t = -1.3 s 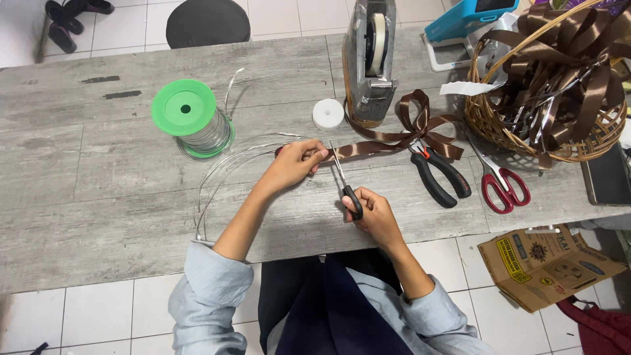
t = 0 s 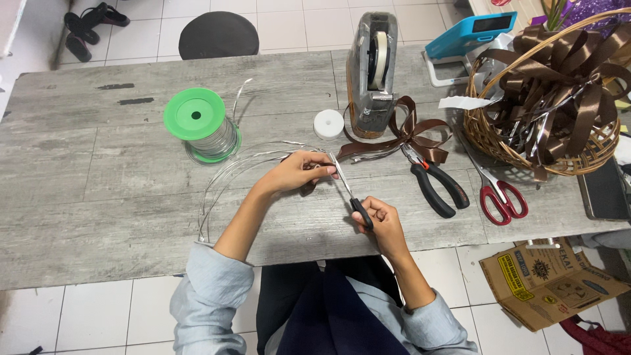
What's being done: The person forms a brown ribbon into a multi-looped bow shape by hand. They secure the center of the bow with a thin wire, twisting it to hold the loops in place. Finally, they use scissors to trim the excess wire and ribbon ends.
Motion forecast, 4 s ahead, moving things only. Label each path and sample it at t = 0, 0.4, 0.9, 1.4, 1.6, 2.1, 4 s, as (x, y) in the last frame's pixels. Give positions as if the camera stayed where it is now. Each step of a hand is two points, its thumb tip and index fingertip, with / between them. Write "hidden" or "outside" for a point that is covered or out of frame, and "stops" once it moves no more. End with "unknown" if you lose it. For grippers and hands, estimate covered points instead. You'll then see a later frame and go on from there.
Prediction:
black-handled scissors: (354, 199) (354, 204) (356, 204) (425, 199) (478, 177) hidden (473, 187)
left hand: (335, 175)/(337, 178) (340, 178)/(338, 182) (343, 180)/(346, 176) (346, 222)/(354, 212) (345, 205)/(358, 179) (345, 193)/(353, 174) (314, 141)/(313, 135)
right hand: (350, 212)/(357, 219) (351, 222)/(357, 223) (356, 224)/(361, 224) (403, 218)/(418, 217) (470, 195)/(490, 192) (436, 166)/(441, 164) unknown

